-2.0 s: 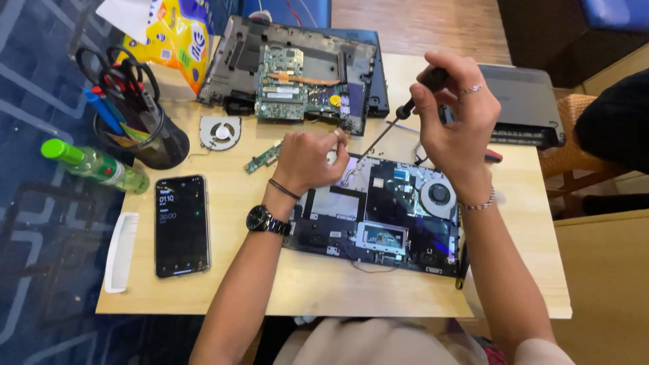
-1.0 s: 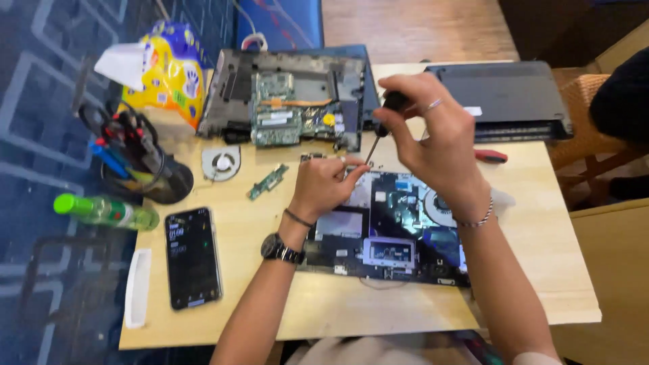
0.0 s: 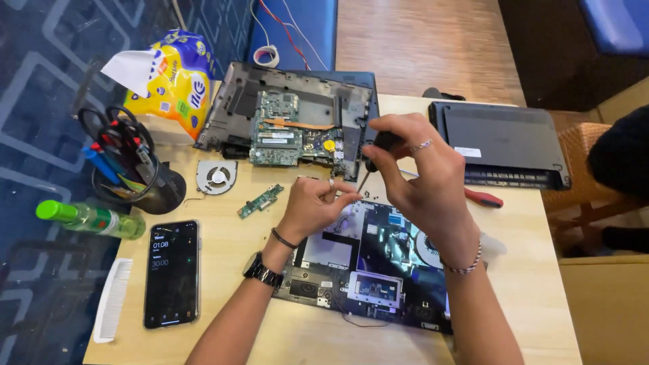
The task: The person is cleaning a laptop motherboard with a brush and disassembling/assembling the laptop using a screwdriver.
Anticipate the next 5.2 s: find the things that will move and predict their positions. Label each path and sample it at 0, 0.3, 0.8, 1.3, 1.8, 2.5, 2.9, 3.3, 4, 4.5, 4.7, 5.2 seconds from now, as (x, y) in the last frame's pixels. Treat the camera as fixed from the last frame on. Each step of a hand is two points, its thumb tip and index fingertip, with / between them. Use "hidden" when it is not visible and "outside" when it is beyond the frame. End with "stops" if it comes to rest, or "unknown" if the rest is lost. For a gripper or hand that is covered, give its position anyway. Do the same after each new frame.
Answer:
black-handled long screwdriver: (372, 164) (365, 166) (370, 177) (383, 179) (390, 175) (399, 174) (405, 175) (404, 168) (408, 163) (408, 172) (400, 176) (391, 198)
small narrow green circuit board: (261, 201) (261, 201) (261, 201) (262, 200) (263, 199) (288, 218) (287, 221) (288, 220) (293, 210) (294, 221) stops
left hand: (360, 197)/(355, 198) (358, 200)/(354, 199) (362, 203)/(353, 203) (291, 173)/(297, 178) (263, 200)/(254, 206) (292, 227)/(293, 196) (291, 227)/(296, 199) (296, 228)/(299, 202) (298, 222)/(292, 200) (296, 221)/(291, 199) (297, 226)/(292, 204) (300, 224)/(285, 209)
right hand: (368, 144)/(375, 127) (357, 148)/(360, 133) (379, 172)/(357, 145) (401, 166)/(391, 142) (406, 167)/(410, 144) (413, 170)/(421, 142) (422, 172)/(433, 143) (421, 167)/(427, 138) (425, 163)/(431, 136) (422, 165)/(426, 136) (416, 178)/(420, 146) (407, 198)/(412, 174)

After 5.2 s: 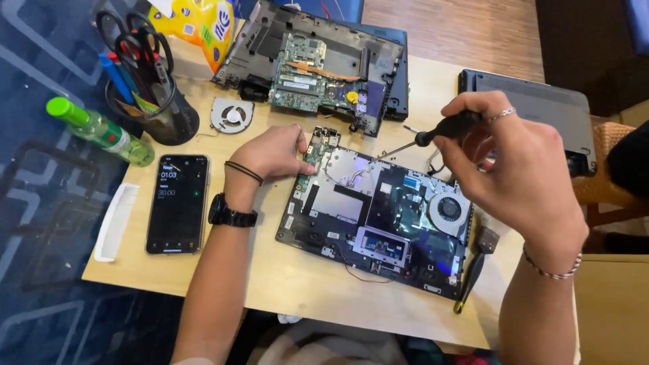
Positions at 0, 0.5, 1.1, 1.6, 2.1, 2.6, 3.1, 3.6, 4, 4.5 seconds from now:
black-handled long screwdriver: (423, 139) (434, 129) (466, 119) (540, 113) (501, 125) (518, 131) (519, 141) (513, 138) (519, 144) (516, 159)
tiny dark screw: hidden hidden hidden (363, 106) (347, 115) (354, 118) (361, 122) (360, 125) (362, 129) (366, 132)
left hand: (314, 170)/(301, 154) (271, 163)/(276, 151) (292, 144)/(286, 149) (340, 89)/(346, 108) (342, 102)/(344, 121) (351, 113)/(351, 132) (353, 118)/(354, 134) (352, 118)/(349, 137) (356, 119)/(351, 140) (357, 122)/(356, 141)
right hand: (440, 141)/(451, 113) (455, 132)/(467, 102) (490, 120)/(526, 91) (610, 122)/outside (559, 142)/(605, 112) (575, 151)/(610, 131) (576, 168)/(625, 134) (567, 160)/(626, 126) (577, 161)/(624, 131) (578, 183)/(615, 153)

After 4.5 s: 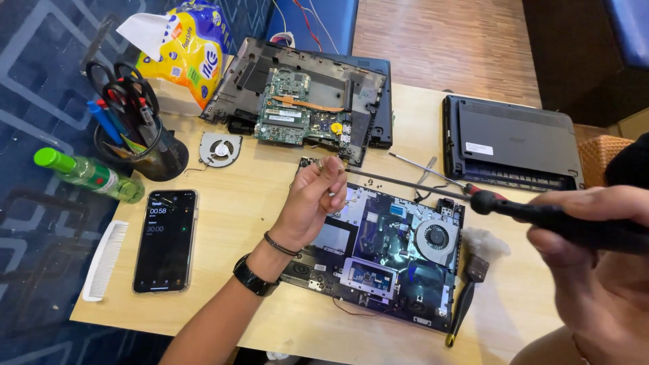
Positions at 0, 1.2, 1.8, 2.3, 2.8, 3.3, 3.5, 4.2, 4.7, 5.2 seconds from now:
black-handled long screwdriver: (483, 202) (502, 191) (379, 169) (366, 169) (367, 168) (434, 149) (440, 151) (380, 155) (383, 151) (384, 149)
tiny dark screw: (344, 169) (355, 163) (320, 176) (325, 176) (318, 176) (332, 157) (332, 159) (330, 179) (332, 174) (335, 174)
left hand: (334, 160)/(335, 177) (297, 138)/(316, 149) (269, 125)/(278, 141) (264, 121)/(273, 136) (263, 120)/(272, 136) (323, 157)/(331, 150) (320, 153)/(329, 147) (330, 184)/(330, 181) (331, 179)/(333, 175) (333, 179)/(335, 175)
right hand: (543, 228)/(575, 199) (553, 203)/(554, 195) (390, 179)/(403, 159) (375, 175)/(385, 158) (379, 173)/(387, 156) (463, 153)/(484, 130) (469, 152)/(495, 131) (399, 145)/(409, 134) (403, 139)/(413, 130) (406, 138)/(414, 130)

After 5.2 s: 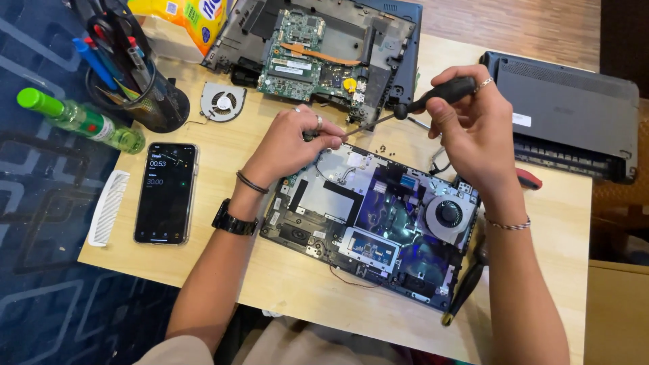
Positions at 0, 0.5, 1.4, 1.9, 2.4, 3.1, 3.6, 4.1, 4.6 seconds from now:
black-handled long screwdriver: (401, 111) (407, 110) (392, 121) (392, 121) (473, 91) (479, 91) (489, 97) (495, 97) (495, 105)
tiny dark screw: (343, 136) (339, 134) (333, 142) (336, 140) (326, 117) (323, 116) (331, 121) (330, 122) (334, 130)
left hand: (341, 141)/(345, 138) (337, 138)/(338, 136) (332, 142)/(333, 142) (331, 146)/(332, 146) (324, 130)/(326, 121) (327, 125)/(328, 123) (331, 125)/(331, 121) (334, 129)/(334, 121) (337, 131)/(336, 124)
right hand: (428, 98)/(438, 88) (436, 101)/(449, 87) (421, 117)/(428, 97) (418, 119)/(425, 103) (521, 85)/(545, 65) (541, 90)/(569, 69) (558, 96)/(585, 69) (560, 97)/(590, 70) (563, 103)/(593, 74)

